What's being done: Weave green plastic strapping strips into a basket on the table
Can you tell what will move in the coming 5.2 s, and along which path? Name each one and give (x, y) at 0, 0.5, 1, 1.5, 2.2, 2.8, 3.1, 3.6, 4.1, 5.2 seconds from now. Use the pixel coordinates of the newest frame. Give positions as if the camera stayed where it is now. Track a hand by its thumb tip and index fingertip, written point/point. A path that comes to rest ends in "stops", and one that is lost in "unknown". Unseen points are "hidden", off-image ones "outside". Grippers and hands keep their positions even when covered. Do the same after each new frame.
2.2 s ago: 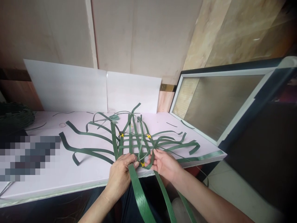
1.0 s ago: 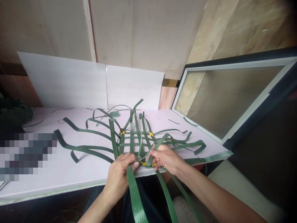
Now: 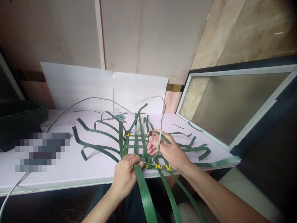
woven green strap basket base: (141, 149) (141, 148) (141, 148) (142, 150) (143, 148) (142, 149) (141, 148) (143, 145) stops
thin green weaving strip: (161, 130) (175, 187) (173, 194) (183, 198) (187, 139) (172, 134) (170, 133) (172, 134) (176, 138) (183, 136)
left hand: (141, 160)/(139, 169) (142, 162)/(143, 166) (146, 166)/(144, 170) (148, 161)/(142, 169) (150, 161)/(143, 168) (135, 181)/(137, 171) (146, 179)/(151, 165) (147, 155)/(144, 161) (154, 156)/(149, 161) (154, 160)/(151, 163)
right hand: (147, 138)/(150, 135) (150, 145)/(155, 155) (144, 137)/(151, 144) (141, 164)/(144, 148) (157, 166)/(159, 171) (154, 163)/(159, 167) (153, 163)/(158, 167) (154, 160)/(156, 163) (154, 161)/(157, 164) (156, 158)/(165, 162)

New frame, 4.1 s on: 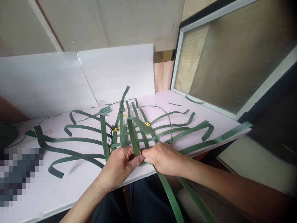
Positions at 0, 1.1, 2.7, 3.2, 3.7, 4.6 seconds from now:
woven green strap basket base: (132, 141) (131, 142) (129, 145) stops
thin green weaving strip: (171, 125) (179, 121) (186, 117) (191, 122) (231, 178) (231, 129)
left hand: (143, 157)/(140, 163) (145, 161)/(143, 165) (144, 163)/(147, 160) (149, 160)/(146, 166) (147, 159)/(144, 166) (147, 159)/(144, 164)
right hand: (148, 159)/(152, 163) (149, 156)/(160, 160) (164, 161)/(160, 170) (162, 159)/(170, 163) outside (169, 167)/(163, 170)

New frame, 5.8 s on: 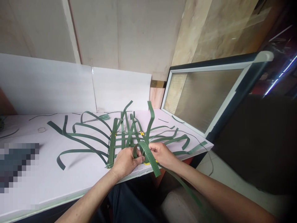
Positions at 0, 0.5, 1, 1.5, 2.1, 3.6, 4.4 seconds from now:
thin green weaving strip: (197, 139) (190, 132) (165, 191) (164, 204) (194, 148) (201, 187) (193, 187)
left hand: (142, 158)/(140, 161) (142, 158)/(140, 161) (142, 159)/(138, 162) (141, 160)/(137, 163) (141, 158)/(139, 160) (144, 161)/(141, 162) (137, 153)/(128, 164)
right hand: (147, 153)/(152, 156) (162, 166)/(170, 171) (184, 209)/(166, 190) (157, 161)/(152, 165) (151, 146)/(154, 150) (155, 158)/(155, 161) (155, 160)/(156, 165)

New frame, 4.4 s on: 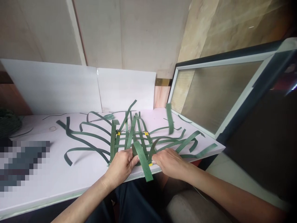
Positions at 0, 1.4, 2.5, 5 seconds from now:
woven green strap basket base: (133, 146) (133, 145) (138, 141) (136, 144)
thin green weaving strip: (200, 193) (173, 153) (208, 199) (218, 205)
left hand: (140, 154)/(130, 165) (143, 159)/(146, 160) (144, 158)/(147, 163) (146, 162)/(150, 164)
right hand: (158, 161)/(160, 166) (152, 157)/(151, 165) (150, 160)/(152, 162) (165, 164)/(161, 169)

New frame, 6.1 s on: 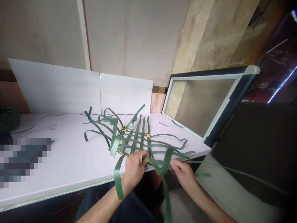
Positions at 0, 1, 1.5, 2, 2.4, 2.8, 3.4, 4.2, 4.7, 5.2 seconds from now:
thin green weaving strip: (213, 164) (226, 165) (196, 151) (197, 162) (198, 172) (197, 172) (194, 174) (194, 199) (216, 174) (207, 160)
right hand: (174, 160)/(170, 163) (168, 165)/(162, 169) (161, 159)/(158, 159) (138, 192)/(134, 185) outside/(150, 211) outside/(161, 204) (151, 192)/(147, 197) (177, 160)/(173, 162) (165, 154)/(159, 150) unknown

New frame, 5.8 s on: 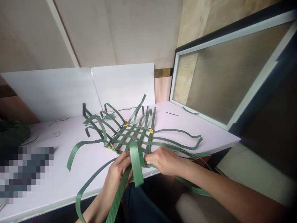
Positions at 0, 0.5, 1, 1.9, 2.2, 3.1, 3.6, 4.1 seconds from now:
thin green weaving strip: (202, 161) (195, 158) (192, 157) (197, 161) (192, 156) (175, 119) (185, 138) (170, 126)
left hand: (137, 164)/(140, 158) (139, 190)/(139, 168) unknown
right hand: (151, 161)/(153, 165) (155, 160)/(154, 166) (151, 158)/(153, 164) (164, 158)/(157, 166) (155, 153)/(154, 160) (156, 167)/(148, 162) (151, 153)/(154, 154) unknown

